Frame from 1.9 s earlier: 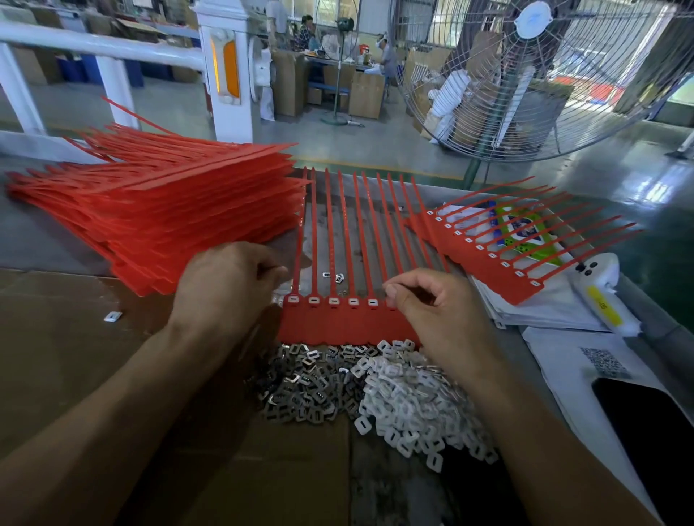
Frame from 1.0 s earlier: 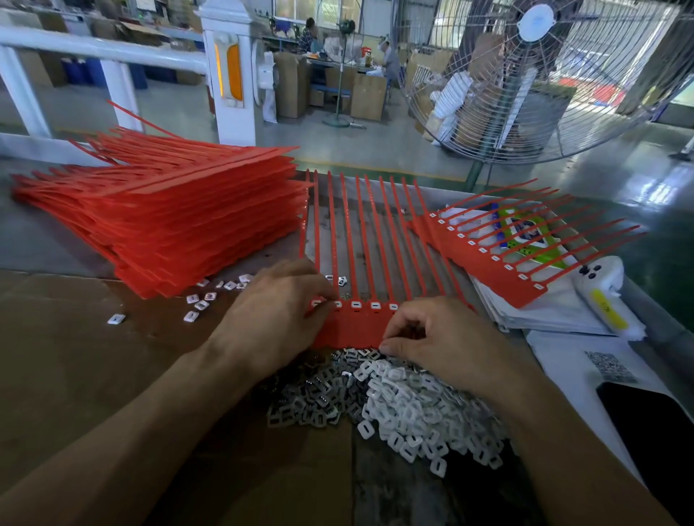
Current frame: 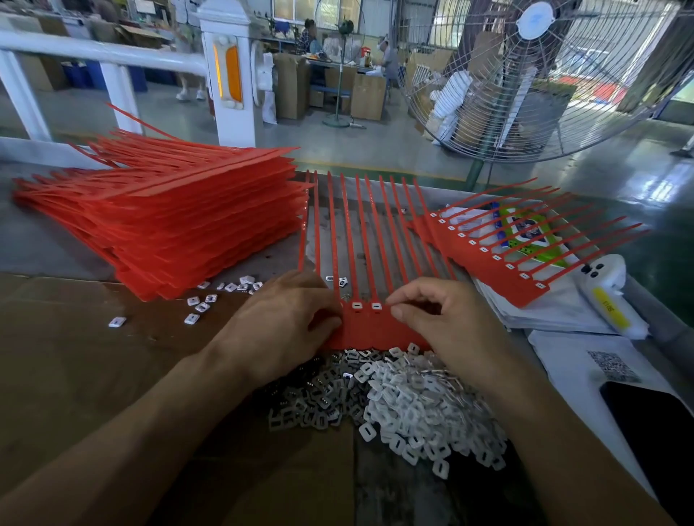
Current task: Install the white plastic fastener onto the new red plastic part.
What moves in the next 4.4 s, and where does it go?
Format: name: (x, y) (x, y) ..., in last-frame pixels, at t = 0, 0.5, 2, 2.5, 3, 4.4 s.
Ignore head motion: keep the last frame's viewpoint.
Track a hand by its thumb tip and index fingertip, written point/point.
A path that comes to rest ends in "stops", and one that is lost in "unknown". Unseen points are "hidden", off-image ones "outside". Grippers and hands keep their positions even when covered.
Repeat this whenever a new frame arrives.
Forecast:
white plastic fastener: (389, 307) (406, 295) (415, 306) (414, 310) (412, 307) hidden
left hand: (342, 316)/(349, 310) (341, 316)/(348, 309) (343, 320)/(349, 310) (343, 321)/(349, 310) (343, 317)/(349, 308) (336, 311)/(344, 294)
right hand: (392, 306)/(386, 305) (410, 287)/(402, 294) (416, 307)/(408, 291) (419, 313)/(410, 292) (414, 302)/(407, 299) (412, 302)/(409, 317)

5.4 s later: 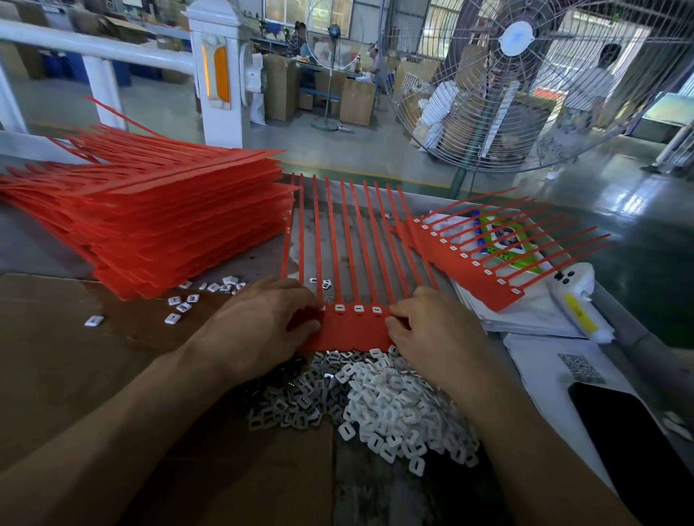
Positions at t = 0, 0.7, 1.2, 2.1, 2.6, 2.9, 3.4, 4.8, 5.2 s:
white plastic fastener: hidden hidden hidden (429, 299) (417, 307) (414, 309) (411, 308) hidden (412, 311)
right hand: (388, 308)/(398, 328) (413, 341)/(427, 344) (409, 310)/(413, 311) (432, 285)/(431, 295) (419, 292)/(417, 306) (416, 294)/(414, 309) (412, 299)/(416, 308) (436, 320)/(411, 311) (444, 317)/(414, 303)

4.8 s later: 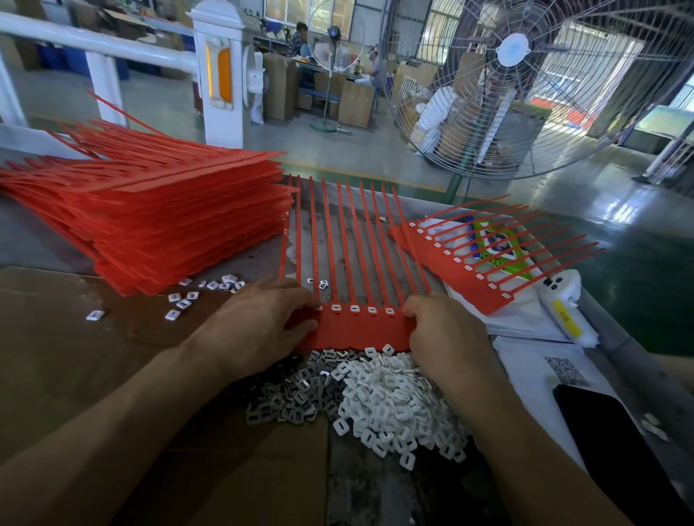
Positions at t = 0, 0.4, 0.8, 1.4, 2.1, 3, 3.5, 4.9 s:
right hand: (429, 321)/(405, 311) (437, 318)/(408, 304) (426, 316)/(402, 305) (405, 315)/(394, 316) (378, 346)/(384, 351) (434, 302)/(427, 294) (427, 305)/(420, 296) (437, 313)/(426, 314)

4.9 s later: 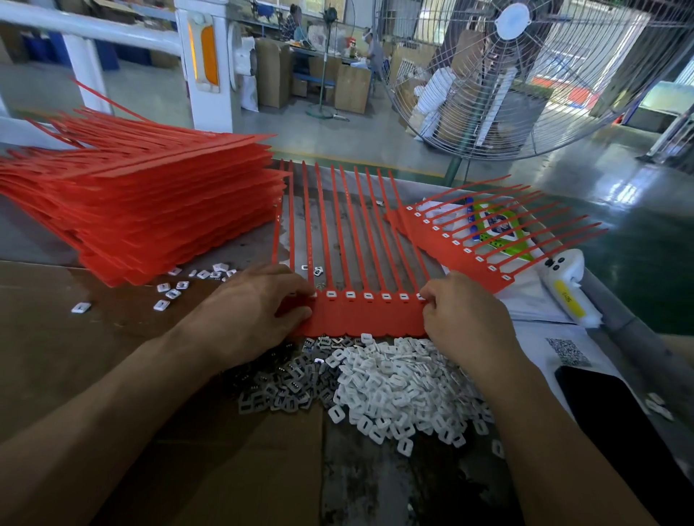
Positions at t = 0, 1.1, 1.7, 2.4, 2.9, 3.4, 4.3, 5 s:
white plastic fastener: hidden hidden hidden (416, 329) (409, 328) (443, 292) (436, 297) (436, 298)
right hand: (435, 297)/(424, 299) (440, 298)/(415, 297) (415, 344)/(421, 339) (416, 312)/(418, 323) (412, 322)/(403, 315) (447, 283)/(445, 290) (440, 282)/(439, 291) (443, 286)/(443, 302)

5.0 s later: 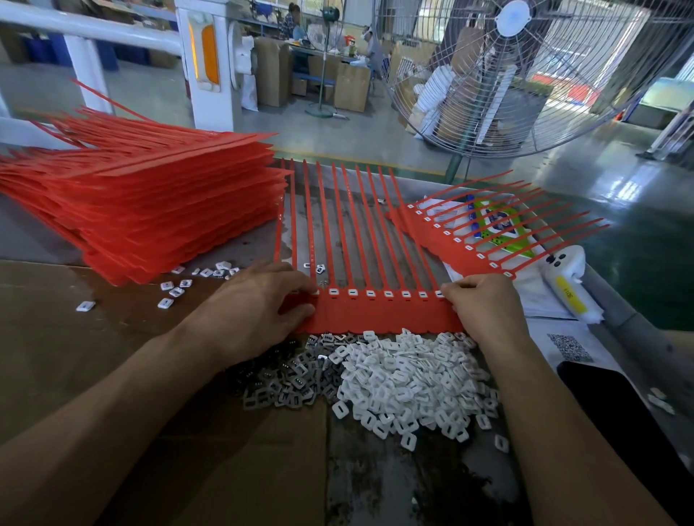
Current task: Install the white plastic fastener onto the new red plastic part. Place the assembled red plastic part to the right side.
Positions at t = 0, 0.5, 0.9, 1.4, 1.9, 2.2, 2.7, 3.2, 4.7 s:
red plastic seal strip: (343, 284) (344, 284) (344, 282) (347, 283) (345, 280) (349, 274) (355, 264) (381, 234) (488, 219)
white plastic fastener: (439, 293) (438, 295) (440, 294) (438, 295) (463, 286) (480, 279) (518, 264) stops
left hand: (314, 304)/(321, 283) (314, 304)/(322, 282) (314, 304)/(322, 282) (314, 306)/(322, 283) (315, 304)/(321, 282) (315, 304)/(322, 283) (315, 305)/(324, 280) (315, 304)/(320, 265) (319, 302)/(324, 276)
right hand: (444, 283)/(445, 299) (442, 284)/(446, 305) (449, 283)/(445, 301) (444, 290)/(445, 307) (442, 277)/(448, 284) (431, 264)/(426, 277) (428, 270)/(425, 284) (448, 253)/(443, 262) (475, 272)/(468, 256)

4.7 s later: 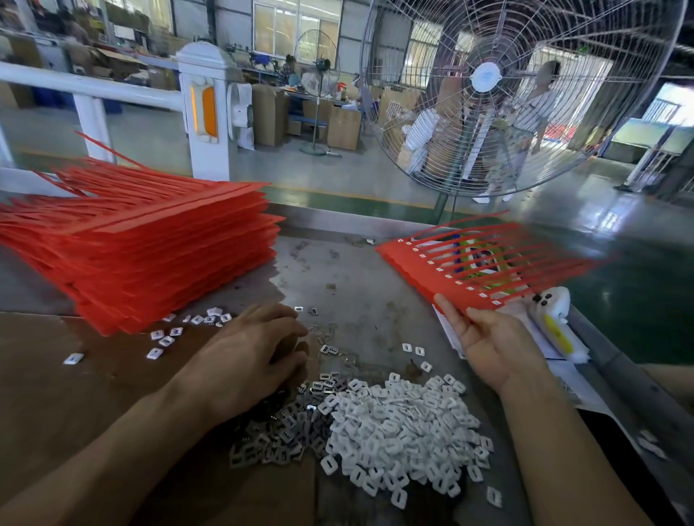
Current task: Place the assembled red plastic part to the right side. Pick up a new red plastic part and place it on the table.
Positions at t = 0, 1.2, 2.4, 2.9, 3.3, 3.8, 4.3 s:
red plastic seal strip: hidden (176, 201) (176, 201) (214, 220) (315, 253) (388, 295) (390, 304)
red plastic seal strip: hidden (151, 203) (151, 203) (151, 203) (151, 203) (151, 203) (248, 233)
left hand: (309, 349)/(314, 321) (276, 280)/(274, 258) (340, 277)/(329, 268) (239, 243)/(265, 240) (364, 279)/(380, 274) (465, 406)/(464, 410) (303, 232)/(331, 245)
right hand: (462, 313)/(454, 297) (397, 317)/(389, 332) (390, 320)/(382, 334) (392, 320)/(383, 336) (436, 268)/(385, 298) (445, 283)/(431, 286) (448, 285)/(433, 290)

